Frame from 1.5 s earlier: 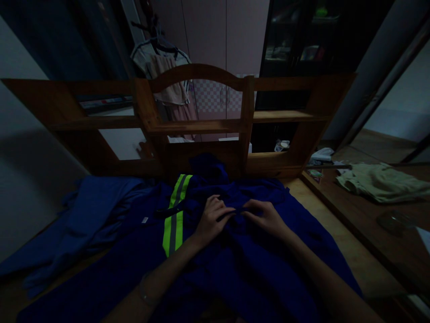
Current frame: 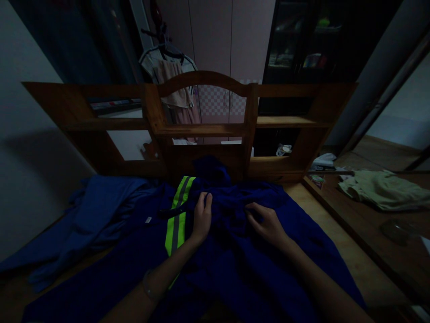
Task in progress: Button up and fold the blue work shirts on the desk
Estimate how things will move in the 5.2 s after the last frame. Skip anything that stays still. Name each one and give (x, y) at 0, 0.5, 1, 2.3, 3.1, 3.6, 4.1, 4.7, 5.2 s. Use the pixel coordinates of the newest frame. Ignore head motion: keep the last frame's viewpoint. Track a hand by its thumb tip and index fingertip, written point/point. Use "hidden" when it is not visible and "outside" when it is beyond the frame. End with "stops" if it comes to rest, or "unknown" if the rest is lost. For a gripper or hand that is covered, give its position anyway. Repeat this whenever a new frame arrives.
dark blue work shirt with wide reflective stripes: (227, 242) (220, 240) (225, 251) hidden (53, 239) (4, 213) (98, 198) (71, 188) (59, 208)
lighter blue short-sleeved work shirt with thin stripes: (91, 221) (91, 221) (91, 221) (91, 221) (91, 221) (91, 221) (91, 221) (104, 240) (139, 211)
left hand: (210, 196)/(213, 198) (203, 194)/(206, 191) (147, 172)/(133, 163) unknown
right hand: (249, 214)/(245, 211) (291, 190)/(287, 186) (374, 194)/(388, 173) unknown

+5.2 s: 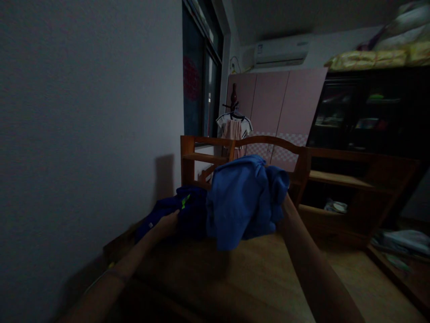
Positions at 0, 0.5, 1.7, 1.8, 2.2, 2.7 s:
dark blue work shirt with wide reflective stripes: (186, 200) (187, 214) stops
lighter blue short-sleeved work shirt with thin stripes: (232, 210) (276, 197) (292, 256) (293, 258) (295, 265) (295, 269)

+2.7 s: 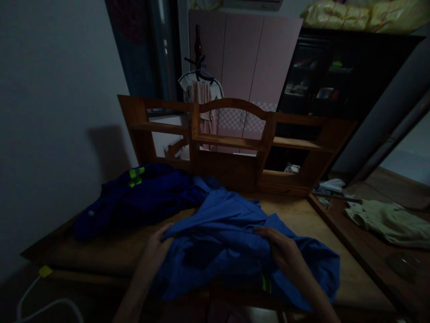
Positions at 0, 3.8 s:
lighter blue short-sleeved work shirt with thin stripes: (235, 247) (289, 232)
left hand: (179, 232)/(182, 227) (258, 218)/(255, 209)
right hand: (271, 243)/(258, 232) (307, 211)/(307, 209)

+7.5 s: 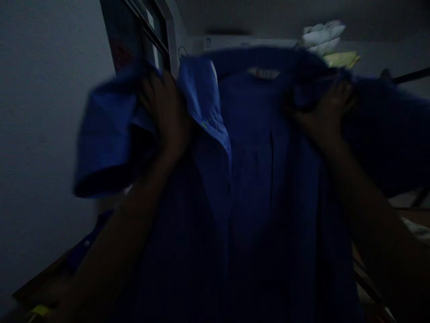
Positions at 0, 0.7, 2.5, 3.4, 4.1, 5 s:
lighter blue short-sleeved work shirt with thin stripes: (245, 188) (244, 287) (240, 293) (226, 296) (228, 300) (221, 295)
left hand: (190, 96)/(173, 83) (220, 236)/(216, 228) (210, 236)/(206, 232) (136, 231)/(131, 233) (126, 269)/(118, 274) (102, 274)/(100, 261)
right hand: (294, 106)/(339, 81) (269, 258)/(266, 248) (244, 262)/(241, 249) (221, 226)/(221, 229) (207, 235)/(213, 230) (217, 225)/(216, 217)

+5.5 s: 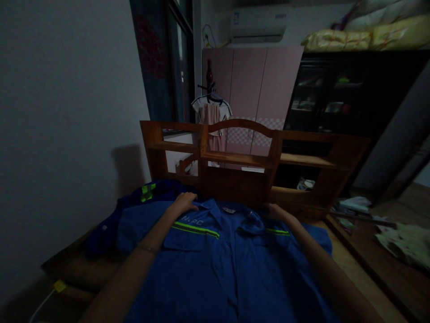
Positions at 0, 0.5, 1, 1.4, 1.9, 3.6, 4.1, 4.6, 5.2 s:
lighter blue short-sleeved work shirt with thin stripes: (232, 265) (234, 244) (239, 243) (238, 252) (239, 251) (235, 251) (236, 253) (235, 258) (237, 255)
left hand: (198, 208)/(198, 201) (202, 175)/(202, 172) (214, 189)/(216, 185) (229, 217)/(233, 219) (234, 220)/(239, 209) (232, 223)/(233, 221) (231, 224)/(233, 222) (231, 224)/(233, 221) (236, 220)/(237, 217)
right hand: (268, 217)/(262, 210) (286, 190)/(285, 189) (279, 204)/(277, 199) (267, 235)/(258, 230) (254, 227)/(250, 212) (245, 264)/(248, 241) (245, 293)/(243, 291) (250, 287)/(249, 293) (243, 236)/(246, 216)

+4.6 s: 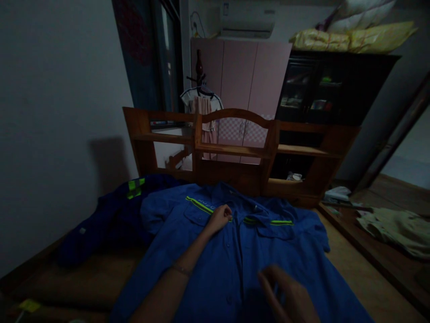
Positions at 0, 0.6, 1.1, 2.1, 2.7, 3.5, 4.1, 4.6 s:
lighter blue short-sleeved work shirt with thin stripes: (236, 251) (238, 247) (240, 243) (242, 249) stops
left hand: (230, 217)/(232, 214) (235, 212)/(236, 209) (239, 213)/(239, 210) (243, 212)/(243, 211) (245, 217)/(242, 215) (245, 216)/(240, 211) (247, 218)/(242, 217) (246, 218)/(244, 218)
right hand: (258, 278)/(257, 284) (243, 227)/(245, 207) (249, 220)/(246, 217) (247, 213)/(246, 213) (245, 219)/(243, 220) (246, 215)/(246, 220) (248, 214)/(244, 214) (248, 214)/(244, 214)

